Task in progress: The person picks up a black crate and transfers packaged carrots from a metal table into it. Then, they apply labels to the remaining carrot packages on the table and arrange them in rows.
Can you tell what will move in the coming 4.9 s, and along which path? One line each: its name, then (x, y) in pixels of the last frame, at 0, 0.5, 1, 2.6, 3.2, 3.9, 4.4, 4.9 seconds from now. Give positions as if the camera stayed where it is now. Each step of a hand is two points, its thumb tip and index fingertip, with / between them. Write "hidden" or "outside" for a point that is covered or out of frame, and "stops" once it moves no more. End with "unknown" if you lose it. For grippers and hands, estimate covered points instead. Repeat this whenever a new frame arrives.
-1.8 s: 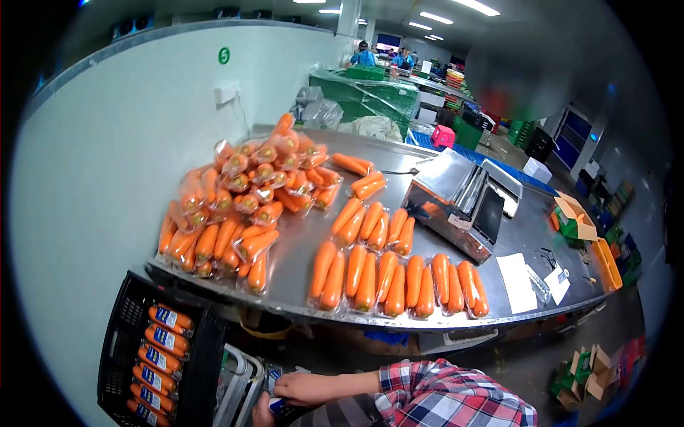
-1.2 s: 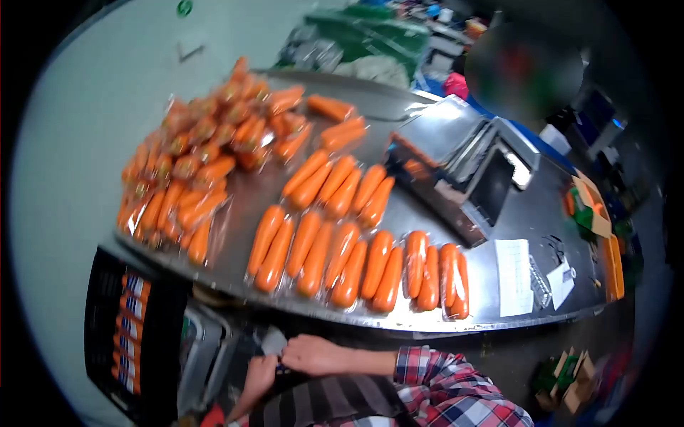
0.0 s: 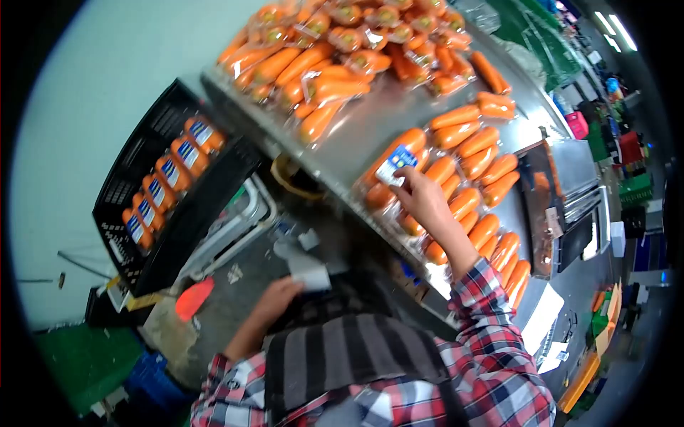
strip of label backing paper: (308, 271) (323, 266) (341, 278) (345, 281) (343, 275) hidden hidden (343, 278)
blue and white label: hidden hidden hidden hidden (345, 288) hidden hidden (486, 254)
left hand: (301, 287)/(306, 287) (304, 252)/(311, 262) (328, 303)/(332, 304) (331, 291)/(331, 296) (340, 272)/(345, 273) unknown
right hand: (391, 194)/(398, 179) (362, 297)/(359, 290) (446, 190)/(456, 178) (466, 221)/(477, 210) (363, 290)/(363, 274) unknown

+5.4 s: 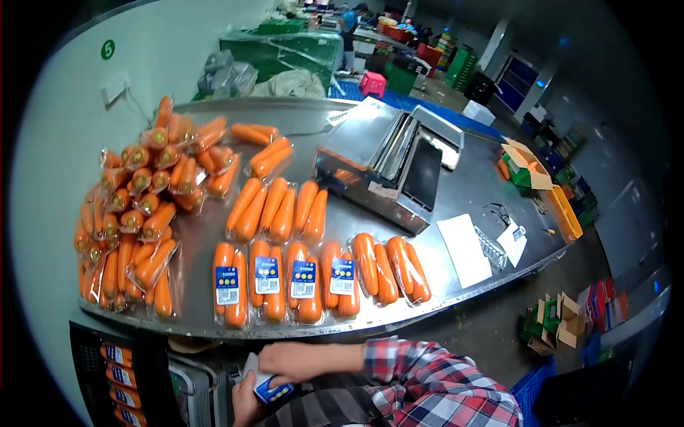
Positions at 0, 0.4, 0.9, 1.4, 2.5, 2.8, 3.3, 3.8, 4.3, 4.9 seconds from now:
strip of label backing paper: (252, 374) (257, 372) (277, 366) (338, 366) (316, 361) (322, 373) (336, 374) (342, 373) (293, 384) (235, 393)
blue and white label: (274, 389) (272, 398) (351, 298) (386, 265) (379, 266) stops
blue and white label: hidden hidden hidden hidden (329, 379) (379, 326) (440, 239) (415, 265) stops
blue and white label: hidden hidden hidden hidden hidden hidden hidden hidden (308, 400) (256, 233)
left hand: (249, 374)/(260, 374) (264, 383)/(269, 381) (258, 363)/(270, 357) (355, 388)/(344, 382) (324, 372)/(326, 376) (322, 381)/(312, 378) (328, 377)/(338, 379) (350, 398)/(341, 391) (294, 396)/(297, 392) (224, 397)/(230, 392)
right hand: (276, 381)/(264, 367) (277, 394)/(272, 388) (368, 278)/(364, 275) (389, 255)/(389, 249) (344, 369)/(341, 367) (355, 373)/(352, 369) (443, 229)/(444, 227) (418, 257)/(418, 231) (317, 395)/(303, 390) (264, 218)/(266, 217)

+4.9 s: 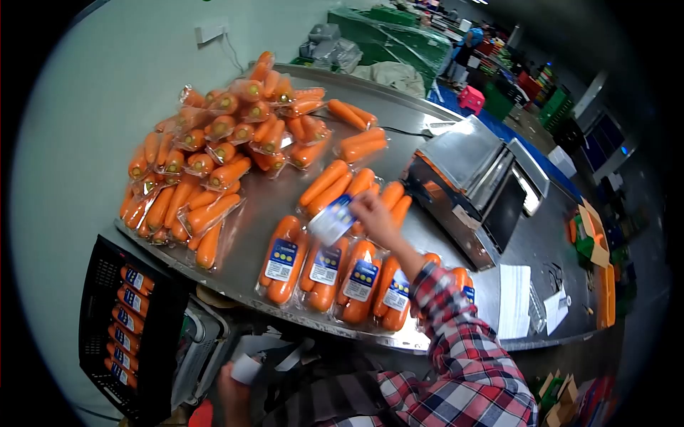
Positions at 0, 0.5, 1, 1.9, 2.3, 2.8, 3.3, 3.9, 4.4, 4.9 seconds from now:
strip of label backing paper: (247, 365) (274, 352) (243, 333) (251, 349) (256, 340) (231, 328) (235, 342) (250, 341) (211, 358) (192, 351)
blue and white label: (332, 220) (328, 185) stops
blue and white label: hidden hidden (249, 344) (372, 184) (361, 195) stops
blue and white label: hidden hidden hidden hidden hidden (242, 346) (399, 200) (400, 209) stops
clear pack of carrots: (211, 209) (211, 209) (211, 209) (211, 209) (211, 209) (211, 209) (211, 209) (211, 209) (213, 209) (232, 247)
left hand: (234, 366)/(242, 362) (270, 375)/(268, 364) (245, 352)/(240, 336) (245, 374)/(243, 369) (251, 353)/(250, 363) (231, 335)/(240, 343) (224, 344)/(226, 339) (264, 360)/(268, 358) (215, 373)/(225, 371) (191, 371)/(204, 366)
right hand: (347, 210)/(350, 209) (338, 180)/(344, 167) (259, 341)/(248, 327) (381, 175)/(386, 171) (368, 182)/(378, 165) (255, 337)/(250, 335) (403, 188)/(407, 186) (340, 191)/(342, 182) (211, 197)/(216, 212) (224, 241)/(247, 226)

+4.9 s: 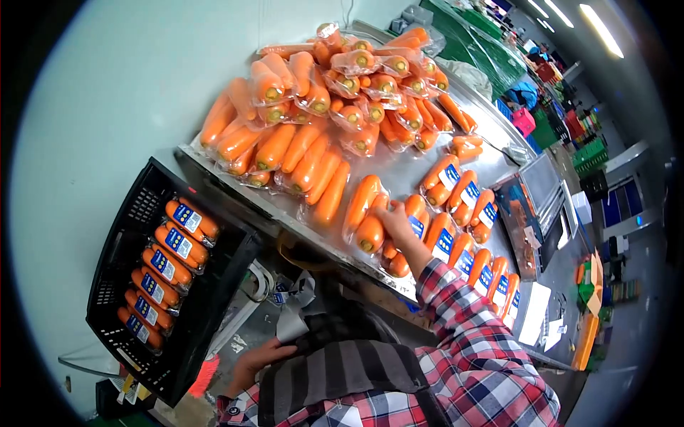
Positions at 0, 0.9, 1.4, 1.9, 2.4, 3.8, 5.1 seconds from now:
strip of label backing paper: (291, 322) (307, 281) (289, 287) (301, 307) (293, 320) (316, 298) (407, 304)
blue and white label: hidden (317, 298) (405, 217) (378, 219) stops
clear pack of carrots: hidden hidden hidden (403, 63) (405, 60) (407, 174) (406, 178)
left hand: (294, 348)/(297, 339) (305, 295)/(313, 297) (270, 278)/(281, 277) (294, 317)/(293, 310) (293, 328)/(289, 322) (313, 320)/(310, 324) (411, 297)/(403, 293)
right hand: (369, 207)/(387, 196) (334, 302)/(325, 291) (416, 202)/(420, 200) (387, 181)/(389, 177) (433, 67)/(450, 56) (398, 202)/(395, 185) (523, 217)/(517, 222)

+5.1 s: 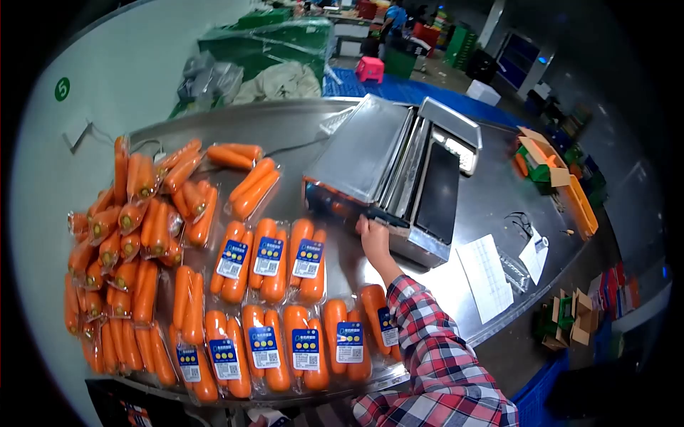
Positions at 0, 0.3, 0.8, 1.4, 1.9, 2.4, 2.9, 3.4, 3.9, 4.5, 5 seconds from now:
strip of label backing paper: (267, 415) (268, 420) (271, 420) outside outside outside outside outside outside outside (294, 416)
blue and white label: hidden hidden hidden hidden outside outside outside (193, 278) stops
clear pack of carrots: (188, 304) (188, 304) (188, 304) (190, 307) (189, 277) (195, 280) stops
clear pack of carrots: (140, 177) (140, 177) (140, 177) (140, 177) (140, 177) (140, 177) (140, 177) (140, 177) (134, 175) (290, 262) (473, 304)
metal film wrapping machine: (383, 178) (364, 169) stops
left hand: (263, 410)/(261, 405) (265, 421)/(266, 419) (266, 425)/outside outside outside outside outside outside outside (230, 413)/(234, 413) (297, 419)/(301, 422)
right hand: (361, 218)/(361, 226) (321, 189)/(323, 198) (205, 280)/(205, 271) (188, 300)/(180, 287) (180, 334)/(176, 328) outside (193, 410)/(190, 409) (204, 267)/(204, 260) (141, 181)/(148, 175) (307, 284)/(314, 262) (484, 320)/(488, 304)

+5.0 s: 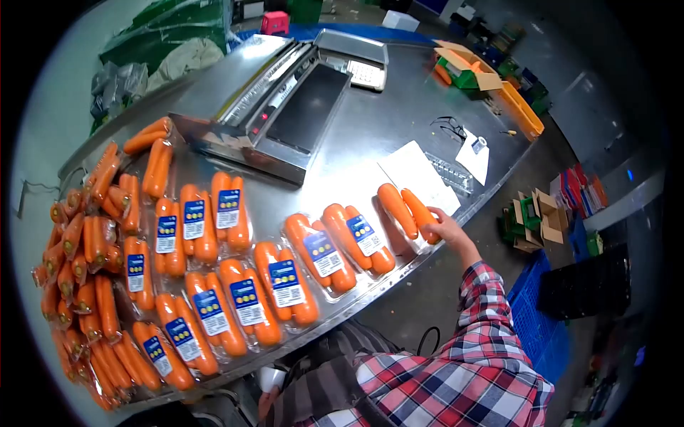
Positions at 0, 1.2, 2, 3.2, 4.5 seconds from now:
strip of label backing paper: (271, 379) (302, 371) (336, 364) (267, 386) (310, 366)
blue and white label: hidden (307, 365) (407, 211) (407, 211) hidden
clear pack of carrots: hidden hidden hidden (173, 208) (344, 166)
left hand: (274, 381)/(281, 384) (294, 387)/(298, 378) (365, 370)/(361, 365) (251, 365)/(251, 363) (293, 368)/(303, 363)
right hand: (423, 226)/(425, 209) (380, 285)/(382, 279) (364, 181)/(361, 170) (199, 206)/(203, 192) (347, 198)/(348, 189)

